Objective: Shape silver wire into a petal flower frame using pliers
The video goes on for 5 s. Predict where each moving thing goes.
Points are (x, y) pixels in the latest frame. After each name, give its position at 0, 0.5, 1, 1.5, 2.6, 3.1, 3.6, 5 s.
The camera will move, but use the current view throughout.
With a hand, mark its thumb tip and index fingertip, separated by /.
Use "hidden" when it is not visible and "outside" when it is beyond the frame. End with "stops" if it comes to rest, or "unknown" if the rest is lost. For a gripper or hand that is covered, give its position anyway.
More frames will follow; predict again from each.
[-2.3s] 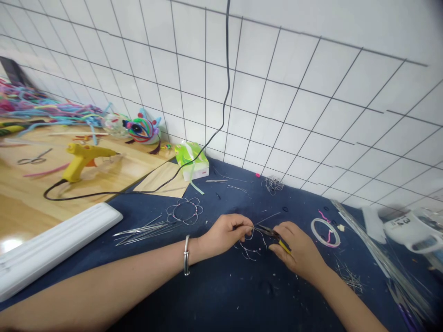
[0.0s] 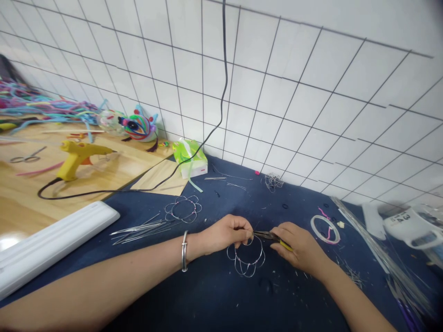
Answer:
left hand: (251, 235)/(252, 241) (252, 237)/(251, 243) (251, 239)/(250, 244) (250, 240)/(250, 245) (247, 243)/(248, 249) (249, 240)/(249, 245) (248, 237)/(248, 243) (251, 229)/(251, 235)
right hand: (276, 246)/(271, 235) (276, 247)/(270, 235) (275, 248)/(271, 237) (275, 251)/(271, 240) (274, 252)/(270, 246) (273, 250)/(269, 241) (274, 247)/(270, 240) (274, 243)/(270, 234)

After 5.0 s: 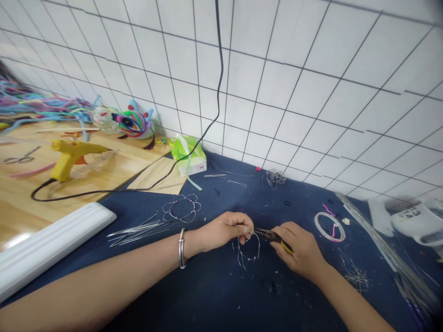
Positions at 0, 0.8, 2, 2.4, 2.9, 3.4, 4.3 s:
silver wire flower frame: (247, 248) (246, 250) (249, 257) (249, 260) (248, 259) stops
yellow-handled pliers: (277, 238) (278, 231) (278, 226) stops
left hand: (252, 230)/(252, 235) (250, 231)/(250, 237) (254, 237)/(257, 240) (255, 239)/(259, 241) (249, 238)/(257, 245) (253, 237)/(256, 243) (255, 233)/(255, 239)
right hand: (276, 244)/(273, 234) (278, 237)/(276, 226) (274, 232)/(267, 232) (272, 232)/(266, 234) (268, 237)/(262, 238) (270, 234)/(264, 234) (261, 244)/(263, 234)

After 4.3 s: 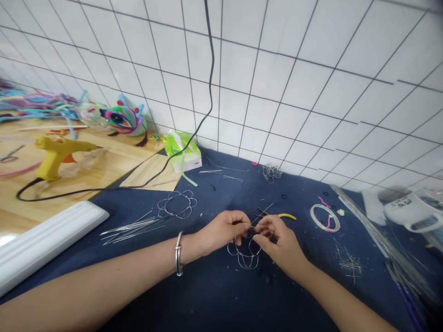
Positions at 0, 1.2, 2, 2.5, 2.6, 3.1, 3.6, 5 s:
silver wire flower frame: (245, 248) (249, 246) (248, 253) (245, 256) (243, 257) (243, 246) (244, 243) (246, 242)
right hand: (257, 236)/(259, 227) (263, 234)/(260, 223) (269, 223)/(264, 225) (266, 224)/(261, 225) (264, 225)/(259, 225) (251, 249)/(263, 230) (258, 244)/(260, 231) (262, 235)/(262, 230)

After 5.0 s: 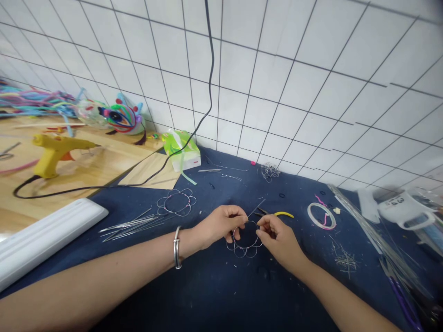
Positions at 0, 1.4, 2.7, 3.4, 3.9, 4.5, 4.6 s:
silver wire flower frame: (245, 238) (244, 240) (244, 238) (243, 246) (243, 248) (247, 247) (248, 247)
right hand: (261, 232)/(260, 227) (262, 225)/(257, 225) (262, 225)/(258, 219) (266, 218)/(267, 204) (269, 222)/(263, 216) stops

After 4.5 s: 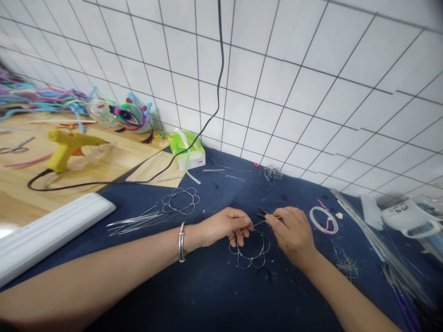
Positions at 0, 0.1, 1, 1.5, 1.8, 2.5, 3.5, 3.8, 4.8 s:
silver wire flower frame: (250, 247) (250, 247) (251, 246) (253, 242) (253, 239) (254, 242) (251, 250) (252, 251) (248, 241)
left hand: (252, 221)/(254, 230) (252, 223)/(254, 231) (252, 230)/(252, 231) (253, 229)/(253, 228) (253, 224)/(253, 224) (252, 229)/(254, 228) (253, 230)/(253, 230) (254, 230)/(252, 232) (250, 222)/(254, 224)
right hand: (274, 223)/(266, 217) (275, 223)/(266, 217) (273, 224)/(267, 218) (270, 221)/(266, 221) (266, 221)/(263, 225) (265, 220)/(264, 225) (261, 224)/(260, 228) (261, 223)/(259, 227) (263, 228)/(255, 228)

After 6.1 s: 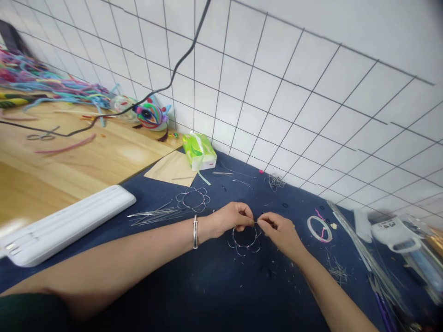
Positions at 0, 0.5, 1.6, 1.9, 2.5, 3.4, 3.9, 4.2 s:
yellow-handled pliers: (276, 222) (277, 227) (269, 227) stops
right hand: (264, 222)/(260, 223) (280, 233)/(279, 221) (272, 234)/(267, 223) (273, 233)/(265, 224) stops

